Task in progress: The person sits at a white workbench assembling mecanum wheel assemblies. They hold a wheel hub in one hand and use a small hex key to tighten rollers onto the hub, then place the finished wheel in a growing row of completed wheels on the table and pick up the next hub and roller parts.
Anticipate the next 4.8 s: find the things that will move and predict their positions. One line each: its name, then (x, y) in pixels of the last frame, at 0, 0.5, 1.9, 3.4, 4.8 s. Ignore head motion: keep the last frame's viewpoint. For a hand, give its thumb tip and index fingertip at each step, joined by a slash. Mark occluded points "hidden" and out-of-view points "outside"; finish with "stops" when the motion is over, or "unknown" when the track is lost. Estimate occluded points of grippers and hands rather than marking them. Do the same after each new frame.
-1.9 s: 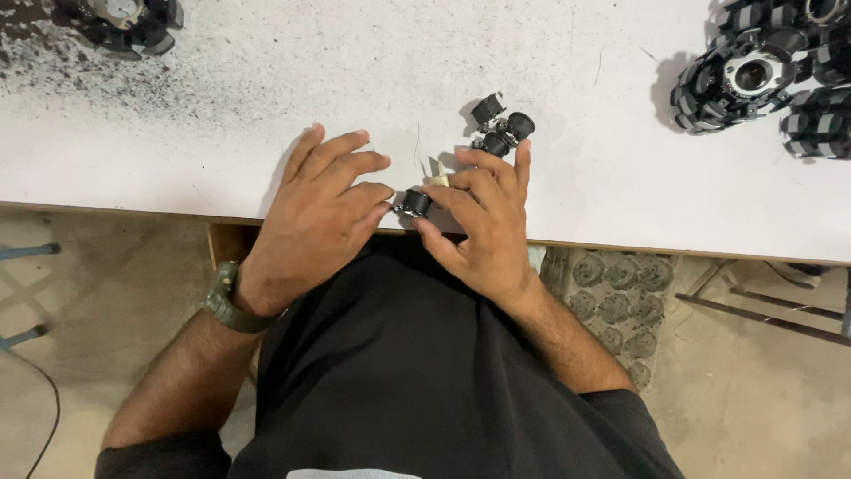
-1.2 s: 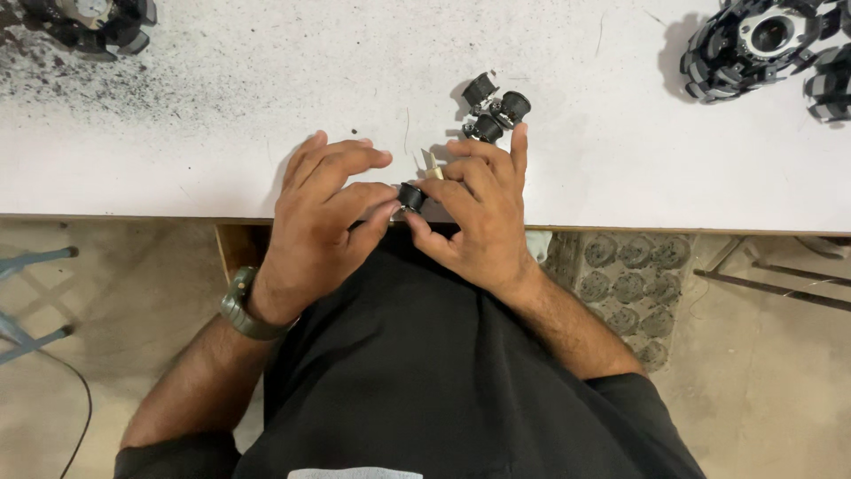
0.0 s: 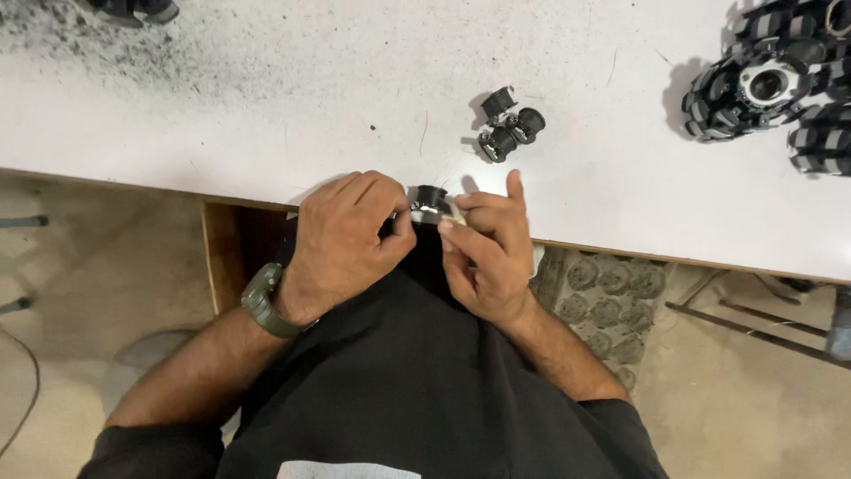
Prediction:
small knife with cream handle: (452, 216) (447, 226) (409, 188) (478, 182) (453, 234)
black spoked hub with metal center: (133, 5) hidden outside (319, 54) (319, 54)
left hand: (403, 214)/(394, 211) (410, 210)/(402, 213) outside (428, 211)/(432, 198) (419, 209)/(420, 205)
right hand: (444, 231)/(447, 221) (443, 226)/(443, 222) (409, 195)/(412, 181) (441, 217)/(463, 194) (442, 225)/(450, 223)

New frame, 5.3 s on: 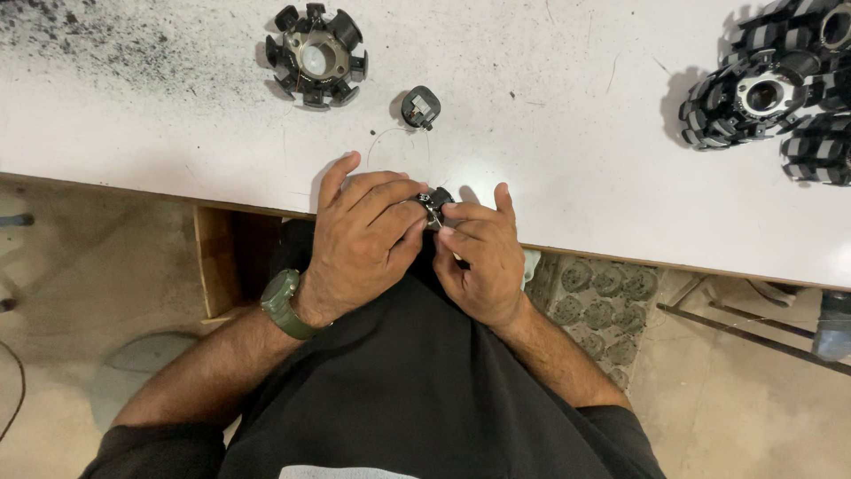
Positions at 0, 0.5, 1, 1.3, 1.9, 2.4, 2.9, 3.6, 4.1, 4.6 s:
small knife with cream handle: (445, 233) (455, 230) (466, 189) (462, 191) (451, 190) (461, 188) (478, 205) (456, 242) (456, 240) (513, 191)
small black coil bobbin: (436, 202) (439, 203) (441, 207) (437, 208) (432, 218) (437, 212) (438, 213) (445, 216) (448, 216) (536, 141)
small black coil bobbin: (420, 106) (420, 106) (420, 106) (420, 106) (420, 106) (420, 106) (420, 106) (420, 106) (420, 106) (442, 118)
left hand: (420, 219)/(423, 211) (412, 221)/(409, 198) (419, 216)/(422, 202) (406, 209)/(408, 205) (414, 221)/(414, 212) (408, 216)/(409, 202) (413, 218)/(411, 211) (420, 222)/(419, 218) (425, 225)/(424, 221) (447, 132)/(423, 105)
right hand: (442, 231)/(445, 237) (452, 237)/(450, 237) (430, 224)/(449, 197) (424, 226)/(447, 205) (423, 235)/(439, 206) (433, 231)/(450, 207) (451, 232)/(462, 214) (450, 246)/(457, 243) (455, 242)/(457, 239) (512, 212)/(500, 195)

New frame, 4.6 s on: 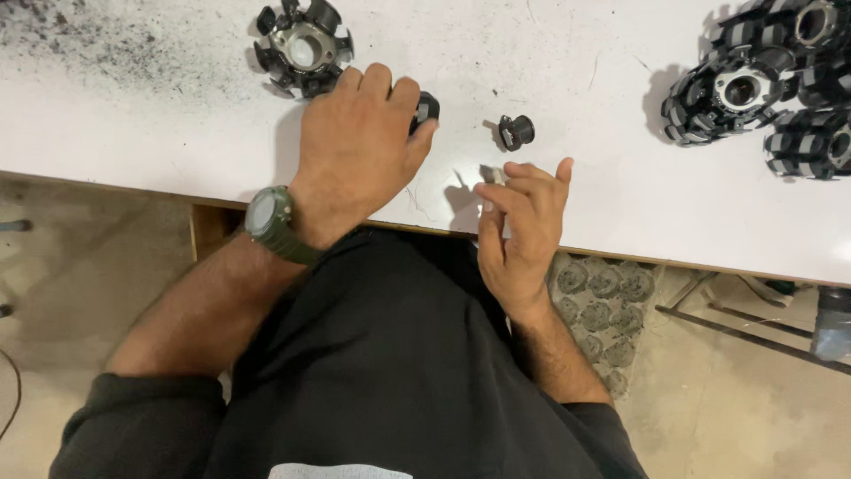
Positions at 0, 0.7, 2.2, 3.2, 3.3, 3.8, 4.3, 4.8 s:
small knife with cream handle: (495, 184) (457, 184) (423, 227) (448, 169) (447, 171) (443, 173) (429, 176) (447, 177)
small black coil bobbin: (423, 112) (425, 196) (415, 189) (416, 184) (416, 185) (414, 189) stops
left hand: (428, 126)/(404, 100) (407, 213)/(410, 202) (401, 207)/(400, 200) (394, 191)/(404, 169) (387, 194)/(394, 176) (379, 201)/(382, 188) (391, 205)/(390, 198) (389, 205)/(379, 200)
right hand: (495, 205)/(481, 187) (425, 223)/(449, 203) (423, 230)/(427, 231) (413, 205)/(431, 176) (411, 205)/(431, 179) (412, 209)/(429, 183) (407, 219)/(418, 192) (426, 219)/(430, 194)

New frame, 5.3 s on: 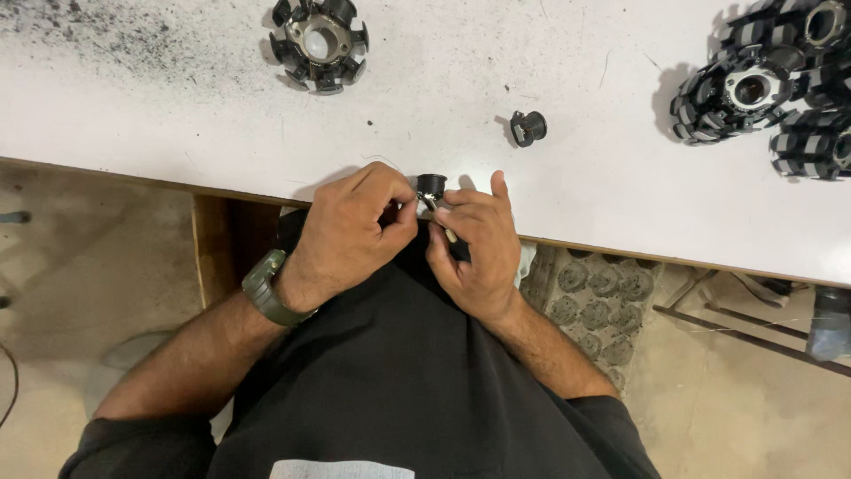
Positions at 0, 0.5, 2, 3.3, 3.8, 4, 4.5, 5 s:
small knife with cream handle: (444, 226) (466, 217) (468, 185) (440, 174) (441, 179) (440, 182) (458, 196) (457, 197)
small black coil bobbin: (429, 188) (457, 182) hidden hidden hidden hidden hidden hidden
black spoked hub with metal center: (319, 43) (319, 43) (398, 162) (401, 158) (396, 158) (395, 160) (419, 172) (422, 180)
left hand: (411, 207)/(403, 200) (437, 200)/(433, 189) (420, 187)/(414, 152) (402, 164)/(397, 162) (404, 171)/(403, 151) (404, 167)/(403, 153) (418, 188)/(424, 166) (425, 190)/(428, 175)
right hand: (435, 222)/(441, 216) (464, 217)/(468, 208) (467, 195)/(487, 176) (433, 179)/(440, 164) (431, 180)/(437, 163) (432, 182)/(437, 167) (449, 196)/(457, 181) (446, 195)/(455, 180)

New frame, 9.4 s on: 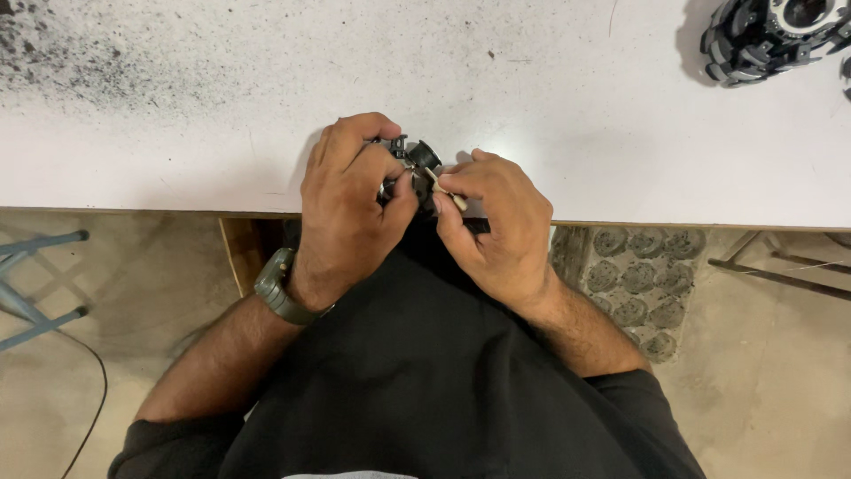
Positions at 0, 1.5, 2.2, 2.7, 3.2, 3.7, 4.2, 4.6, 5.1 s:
small knife with cream handle: (449, 194) (449, 184) (432, 188) (488, 164) (569, 108) (489, 162) (440, 150) (434, 147) (430, 160)
black spoked hub with metal center: (399, 178) (405, 186) (407, 188) (466, 159) (577, 84) stops
left hand: (403, 178)/(394, 177) (398, 165)/(398, 150) (380, 180)/(381, 165) (333, 68)/(315, 47) unknown
right hand: (436, 194)/(448, 182) (436, 183)/(442, 174) (423, 192)/(428, 185) (473, 156)/(480, 149) (572, 116)/(585, 104) (489, 168)/(501, 156) (437, 152)/(441, 138) (430, 155)/(434, 137) (416, 158)/(421, 138)

